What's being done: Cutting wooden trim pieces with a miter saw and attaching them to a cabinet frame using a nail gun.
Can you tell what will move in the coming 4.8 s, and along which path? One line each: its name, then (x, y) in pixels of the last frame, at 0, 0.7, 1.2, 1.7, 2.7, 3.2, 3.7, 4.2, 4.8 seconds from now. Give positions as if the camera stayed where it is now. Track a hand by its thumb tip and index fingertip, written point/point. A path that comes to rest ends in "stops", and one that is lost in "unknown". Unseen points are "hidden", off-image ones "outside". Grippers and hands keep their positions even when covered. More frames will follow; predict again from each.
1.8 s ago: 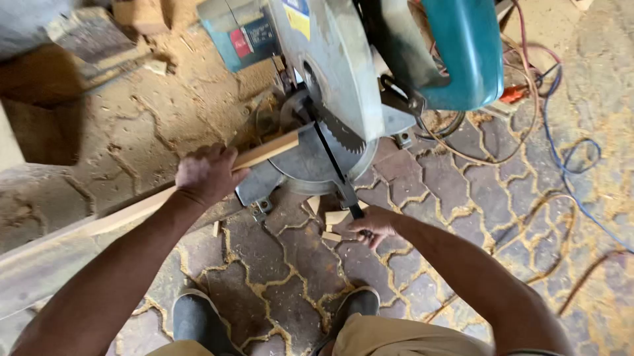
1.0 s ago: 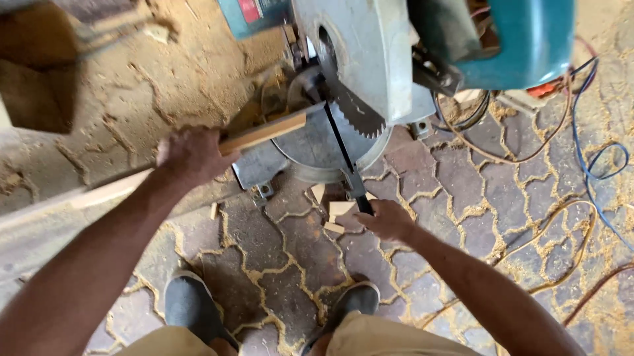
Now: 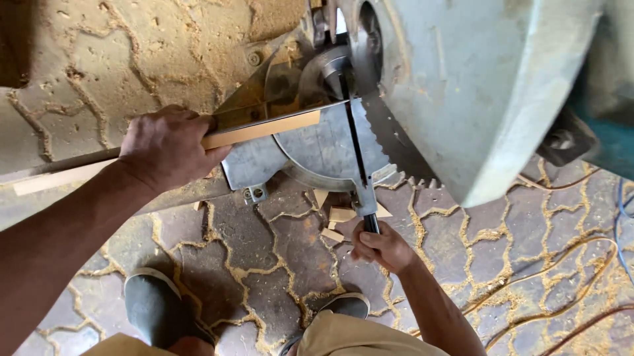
light wooden trim strip with carved rings: (168, 151) (169, 156) (172, 156) (175, 150) (175, 152) (177, 150) (179, 152) (181, 149) (196, 141)
teal and grey miter saw with swivel table: (396, 99) (390, 109) (401, 113) (406, 112) (405, 115) (405, 117) (401, 116) (403, 112) (407, 100)
left hand: (230, 151)/(205, 137) (231, 153)/(199, 147) (235, 154)/(201, 146) (239, 150)/(201, 142) (238, 151)/(200, 135) (239, 150)/(199, 134) (238, 151)/(199, 141) (241, 149)/(204, 135) (183, 148)/(168, 161)
right hand: (362, 238)/(356, 239) (320, 227)/(319, 220) (320, 227)/(318, 221) (320, 223)/(316, 213) (316, 226)/(314, 213) (310, 222)/(310, 226) (316, 230)/(311, 218) (314, 223)/(313, 205) (306, 231)/(317, 250)

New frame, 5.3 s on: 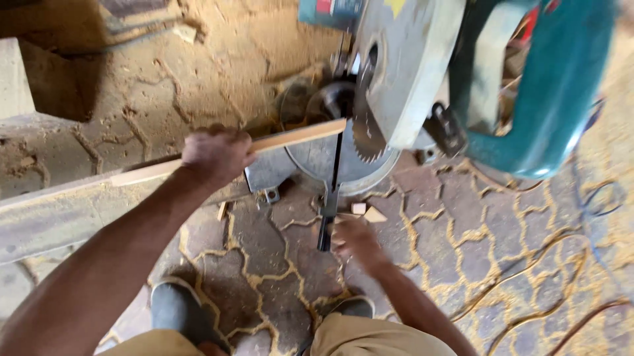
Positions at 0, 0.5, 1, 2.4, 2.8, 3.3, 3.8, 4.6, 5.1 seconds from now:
light wooden trim strip with carved rings: (230, 152) (241, 159) (246, 157) (235, 160) (227, 161) (224, 161) (232, 167) (236, 164) (241, 164)
teal and grey miter saw with swivel table: (376, 104) (379, 112) (383, 122) (382, 122) (381, 128) (380, 128) (377, 116) (375, 118) (381, 125)
left hand: (257, 158)/(231, 149) (258, 165)/(239, 163) (264, 153)/(250, 163) (293, 153)/(273, 151) (289, 155)/(267, 150) (286, 152)/(265, 144) (291, 159)/(275, 150) (289, 157)/(274, 157) (290, 158)/(280, 155)

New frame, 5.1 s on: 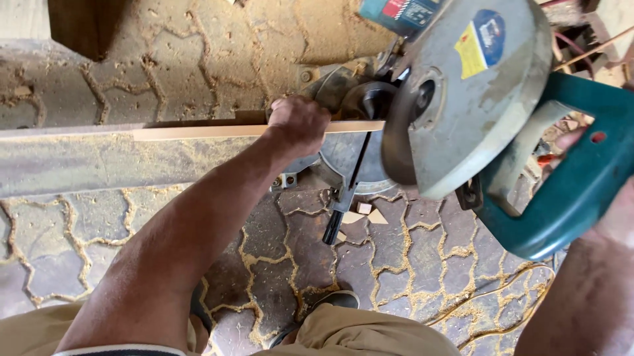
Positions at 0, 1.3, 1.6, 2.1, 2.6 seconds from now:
light wooden trim strip with carved rings: (260, 131) (257, 143) (259, 157) (216, 230) hidden
teal and grey miter saw with swivel table: (411, 121) (456, 133) (475, 140) (590, 92) (590, 92)
left hand: (311, 135)/(300, 130) (280, 188)/(285, 166) (242, 218)/(257, 196) (149, 256)/(181, 230) unknown
right hand: outside/(579, 142) outside outside outside/(618, 135) unknown

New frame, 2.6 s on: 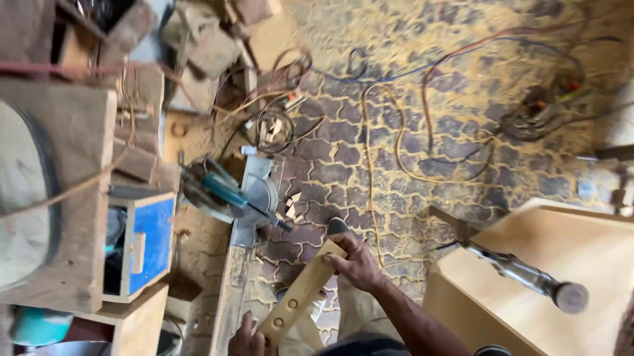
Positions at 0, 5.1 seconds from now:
left hand: (269, 337)/(264, 330) (328, 268)/(321, 255)

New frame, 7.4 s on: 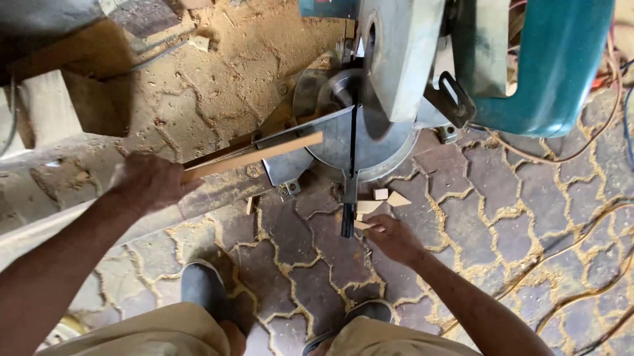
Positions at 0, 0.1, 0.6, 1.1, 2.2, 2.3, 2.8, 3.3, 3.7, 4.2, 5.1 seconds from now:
light wooden trim strip with carved rings: (203, 171) (196, 162) (197, 162) (202, 169) (219, 164) (222, 163) (220, 163) (225, 161) stops
teal and grey miter saw with swivel table: (381, 94) (381, 94) (382, 88) (384, 99) (389, 108) (385, 109) (377, 111) (385, 102) (384, 107) (388, 109) (396, 109)
left hand: (201, 186)/(166, 189) (198, 180)/(158, 185) (266, 145)/(253, 136) (277, 149)/(255, 144) (282, 150)/(260, 144) (282, 150)/(260, 144) (281, 149)/(258, 141) (288, 215)/(260, 203) (302, 193)/(272, 194) (303, 201)/(291, 195) (303, 202)/(292, 194)
right hand: (366, 231)/(370, 223) (355, 231)/(356, 224) (325, 216)/(323, 220) (327, 221)/(331, 222) (358, 220)/(352, 206) (358, 219)/(353, 204) (357, 218)/(352, 205) (356, 214)/(357, 208) (353, 214)/(353, 207) (354, 212)/(352, 201) (343, 216)/(344, 212)

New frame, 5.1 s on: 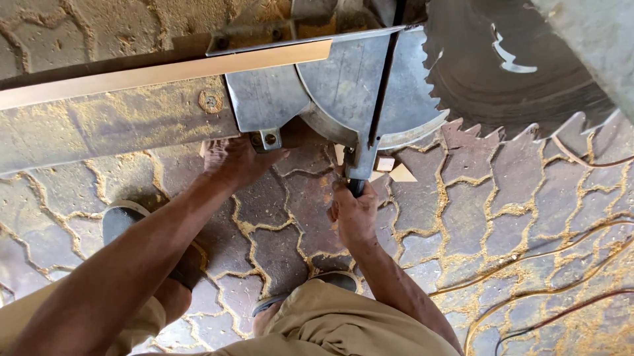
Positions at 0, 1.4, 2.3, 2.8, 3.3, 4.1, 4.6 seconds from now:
light wooden trim strip with carved rings: (158, 73) (158, 73) (158, 73) (158, 73) (158, 73) (146, 105) (171, 99)
teal and grey miter saw with swivel table: (451, 44) (446, 52) (457, 53) (443, 62) (455, 40) (440, 20) (429, 29)
left hand: (285, 152)/(271, 136) (290, 155)/(260, 136) (291, 151)/(270, 140) (286, 152)/(252, 130) (290, 157)/(261, 128) (148, 104)/(148, 101) (216, 84)/(209, 49)
right hand: (336, 184)/(337, 177) (333, 178)/(333, 173) (332, 177)/(332, 176) (330, 181)/(330, 179) (330, 190)/(337, 199) (312, 199)/(321, 214) (367, 224)/(366, 212)

